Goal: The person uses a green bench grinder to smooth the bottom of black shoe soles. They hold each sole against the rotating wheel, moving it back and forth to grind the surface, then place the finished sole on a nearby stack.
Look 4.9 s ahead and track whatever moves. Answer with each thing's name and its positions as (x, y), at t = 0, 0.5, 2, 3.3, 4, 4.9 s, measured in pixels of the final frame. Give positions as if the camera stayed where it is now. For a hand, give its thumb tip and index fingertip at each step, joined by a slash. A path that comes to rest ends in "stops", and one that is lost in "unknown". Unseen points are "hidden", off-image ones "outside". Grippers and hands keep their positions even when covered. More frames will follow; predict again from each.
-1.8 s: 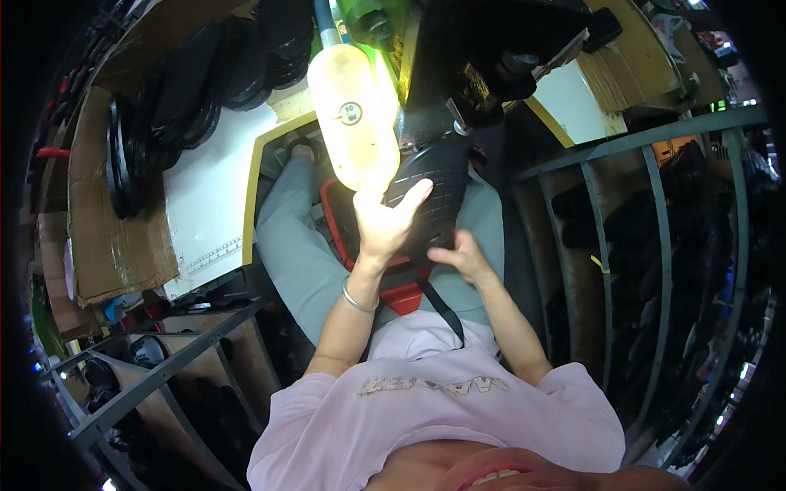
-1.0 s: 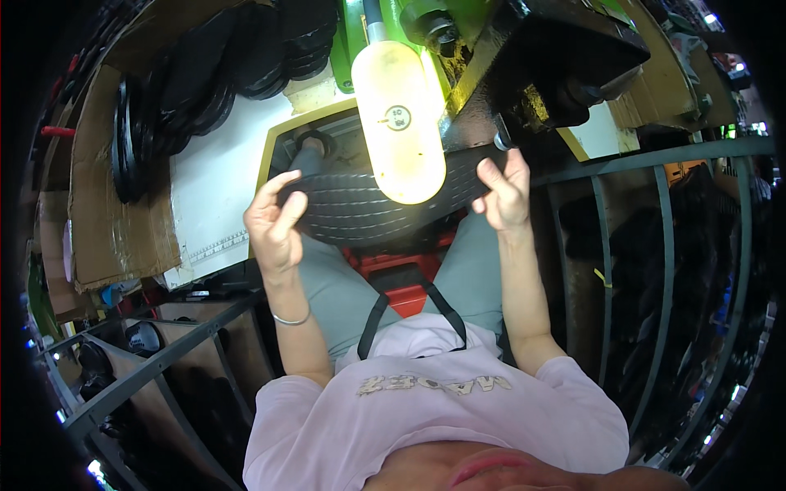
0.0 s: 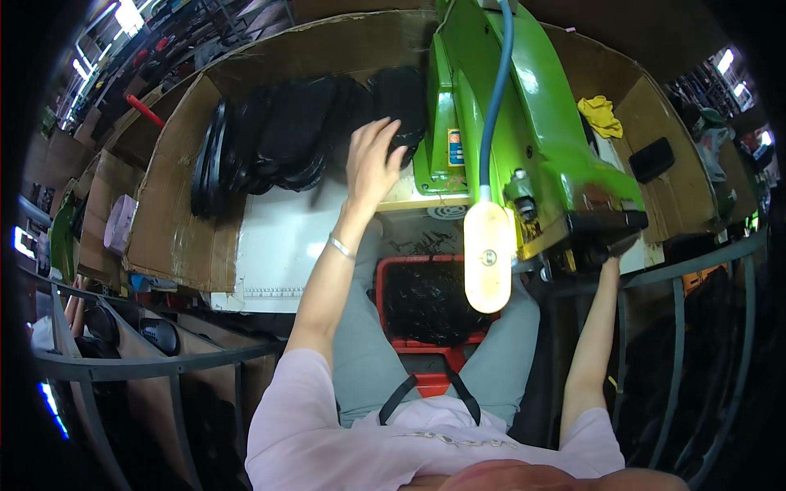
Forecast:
black shoe sole: (398, 104) (353, 200) (532, 299) (518, 305) (448, 303) (583, 169)
left hand: (402, 148)/(397, 125) (318, 256)/(315, 248) (485, 303)/(477, 285) (494, 310)/(487, 290) (347, 310)/(344, 297) (311, 285)/(296, 266)
right hand: (596, 213)/(606, 201) (535, 252)/(546, 239) (574, 319)/(586, 300) (564, 320)/(569, 306) (480, 286)/(490, 279) (571, 226)/(584, 209)

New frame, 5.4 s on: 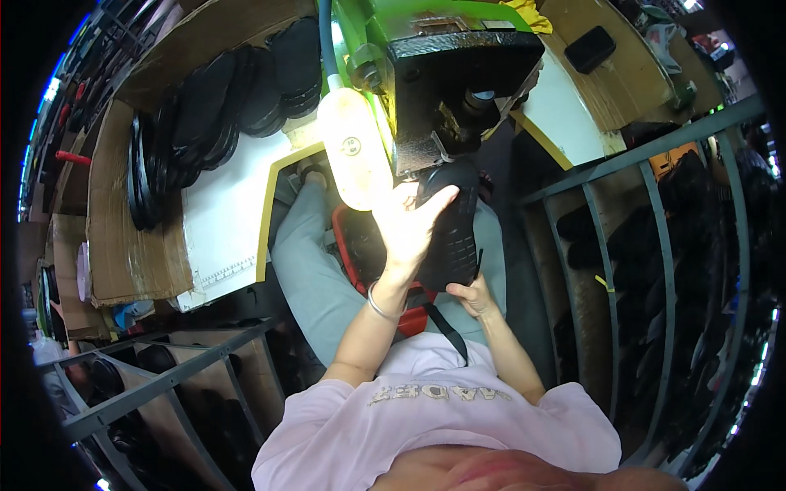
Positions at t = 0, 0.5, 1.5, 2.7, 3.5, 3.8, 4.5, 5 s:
black shoe sole: (447, 227) (482, 194) (434, 216) (382, 236) (426, 229) (429, 228) hidden hidden
black shoe sole: hidden hidden hidden hidden hidden hidden (254, 82) (411, 252)
left hand: (447, 199)/(437, 190) (424, 213)/(413, 203) (432, 211)/(427, 196) (347, 286)/(343, 291) (425, 224)/(419, 213) (421, 216)/(416, 207) (267, 118)/(262, 102) (398, 241)/(386, 225)
right hand: (448, 288)/(446, 261) (548, 181)/(553, 158) (437, 213)/(449, 190) (411, 207)/(422, 194) (439, 219)/(443, 199) (443, 212)/(454, 190) (481, 97)/(474, 76) (431, 297)/(427, 267)

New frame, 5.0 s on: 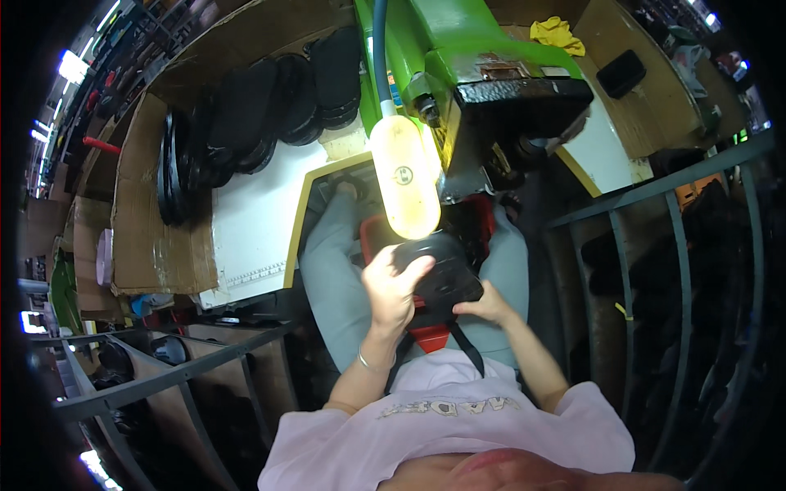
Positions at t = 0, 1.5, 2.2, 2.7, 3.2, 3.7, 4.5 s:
black shoe sole: (438, 270) (479, 269) (443, 234) (454, 243) (485, 258) (453, 228) (524, 209)
left hand: (428, 260)/(417, 243) (458, 242)/(446, 234) (379, 249)/(370, 237) (450, 242)/(445, 229) (469, 262)/(461, 236) (397, 230)/(385, 212) (469, 215)/(450, 222)
right hand: (454, 315)/(452, 286) (487, 320)/(487, 304) (513, 209)/(522, 187) (459, 222)/(479, 195) (533, 297)/(534, 280) (529, 182)/(525, 170) (598, 178)/(596, 168)

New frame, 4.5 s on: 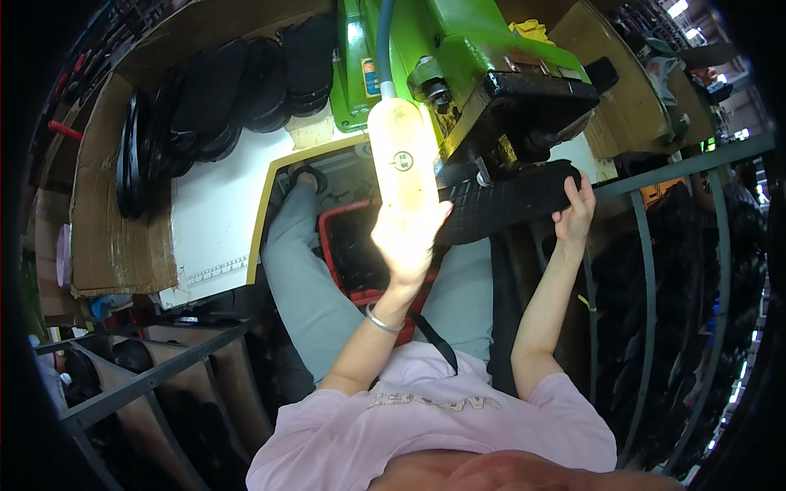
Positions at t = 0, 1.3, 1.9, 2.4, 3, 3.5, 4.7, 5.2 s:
black shoe sole: (497, 203) (546, 195) (518, 83) hidden hidden hidden hidden hidden
black shoe sole: (209, 88) (209, 88) (232, 81) (406, 277) (448, 255) (462, 216) (461, 243) (431, 215)
left hand: (443, 208)/(424, 214) (329, 210)/(325, 199) (286, 98)/(286, 97) (354, 266)/(363, 257) (426, 231)/(424, 226) (411, 218)/(399, 202) (432, 234)/(421, 218) (372, 242)/(360, 220)
right hand: (570, 176)/(568, 166) (597, 204)/(622, 194) (516, 129)/(525, 117) (437, 289)/(440, 273) (457, 317)/(457, 293) (531, 175)/(534, 149) (488, 286)/(484, 273) (511, 196)/(510, 181)

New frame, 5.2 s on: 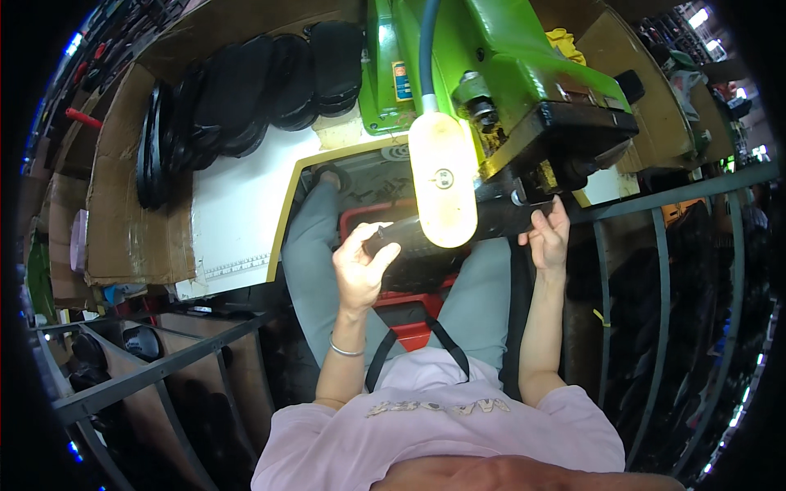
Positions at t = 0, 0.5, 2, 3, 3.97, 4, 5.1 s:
black shoe sole: (461, 225) (503, 231) (506, 226) (438, 261) (481, 264) (498, 261) (554, 85)
black shoe sole: (231, 86) (231, 86) (231, 86) (231, 86) (231, 86) (231, 86) (267, 86)
left hand: (399, 248)/(388, 225) (479, 219)/(454, 193) (446, 242)/(436, 222) (418, 301)/(411, 298) (364, 217)/(356, 205) (339, 198)/(329, 186) (247, 138)/(246, 126)
right hand: (537, 209)/(537, 194) (549, 249)/(551, 239) (569, 217)/(571, 204) (440, 236)/(452, 220) (509, 261)/(516, 234) (533, 264)/(543, 236) (458, 258)/(461, 242)

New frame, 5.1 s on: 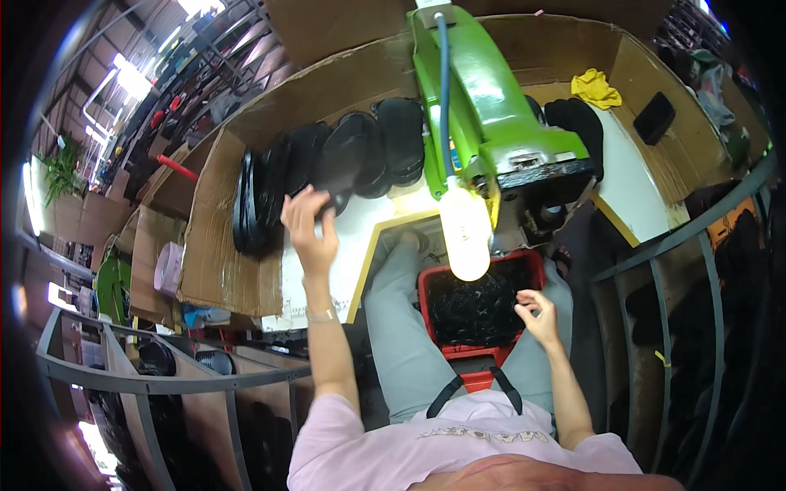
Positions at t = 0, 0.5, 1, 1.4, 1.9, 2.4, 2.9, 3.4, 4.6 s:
black shoe sole: (340, 166) (292, 197) (522, 317) (538, 302) (499, 273) (485, 298) (528, 302) (507, 278) (490, 280)
left hand: (328, 208)/(327, 198) (296, 210)/(280, 211) (526, 295)/(523, 287) (510, 288)/(507, 274) (447, 274)/(437, 254) (452, 335)/(452, 322) (521, 285)/(514, 274) (450, 294)/(438, 276) (435, 282)/(427, 270)
right hand: (518, 307)/(520, 292) (485, 327)/(485, 314) (524, 362)/(522, 343) (585, 332)/(594, 305) (567, 243)/(574, 220) (494, 266)/(505, 246) (544, 349)/(541, 333) (565, 250)/(569, 230) (548, 261)/(548, 252)

